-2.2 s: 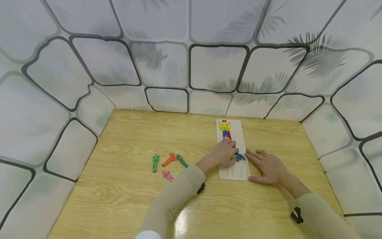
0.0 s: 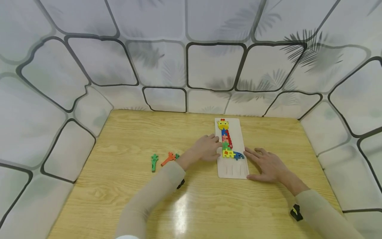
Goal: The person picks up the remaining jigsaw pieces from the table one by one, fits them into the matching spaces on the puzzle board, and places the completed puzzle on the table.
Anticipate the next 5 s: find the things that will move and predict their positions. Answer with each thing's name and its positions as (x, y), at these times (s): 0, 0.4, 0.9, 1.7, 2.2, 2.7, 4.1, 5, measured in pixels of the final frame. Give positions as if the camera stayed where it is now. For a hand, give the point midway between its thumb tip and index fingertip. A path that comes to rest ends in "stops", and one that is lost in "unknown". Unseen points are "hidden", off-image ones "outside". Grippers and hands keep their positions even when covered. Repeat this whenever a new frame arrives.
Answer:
dark green giraffe leg puzzle piece: (177, 156) (177, 156) (177, 156) (177, 156) (177, 156) (177, 156) (181, 163) (188, 161)
left hand: (220, 150) (213, 150) (204, 151) (193, 153) (184, 154) (179, 157) (179, 160) (183, 161)

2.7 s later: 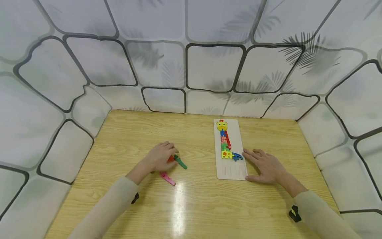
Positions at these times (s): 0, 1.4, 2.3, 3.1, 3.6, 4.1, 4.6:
dark green giraffe leg puzzle piece: (180, 162) (181, 163) (187, 162) (188, 160) (187, 157) stops

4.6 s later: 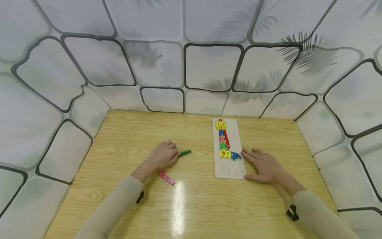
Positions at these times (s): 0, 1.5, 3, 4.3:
left hand: (179, 155) (178, 157) (167, 179) (168, 180)

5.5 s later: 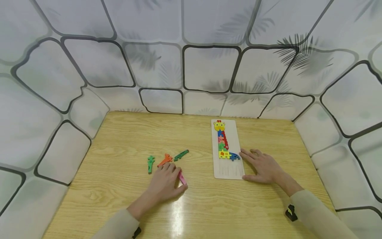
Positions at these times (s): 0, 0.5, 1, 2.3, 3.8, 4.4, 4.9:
pink giraffe leg puzzle piece: (183, 179) (191, 175) (200, 173) (214, 170) (221, 167) stops
left hand: (184, 179) (192, 175) (201, 173) (216, 170) (224, 167) stops

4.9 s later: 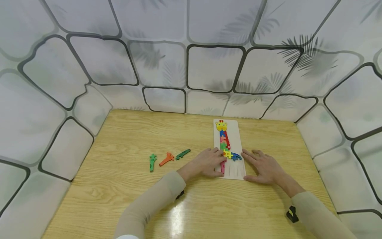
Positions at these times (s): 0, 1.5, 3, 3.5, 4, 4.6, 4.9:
left hand: (225, 167) (219, 165) (189, 163) (175, 162) (163, 162) (158, 162) (156, 162)

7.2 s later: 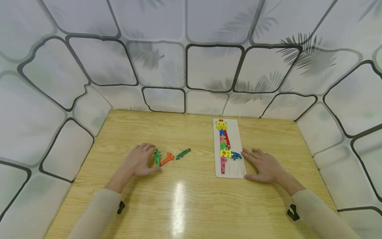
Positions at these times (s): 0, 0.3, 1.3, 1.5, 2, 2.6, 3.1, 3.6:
light green giraffe leg puzzle piece: (158, 158) (162, 159) (179, 161) (183, 161) (190, 161) (199, 162) (204, 162) (210, 162)
left hand: (160, 158) (163, 158) (181, 160) (185, 160) (192, 161) (201, 162) (206, 162) (212, 162)

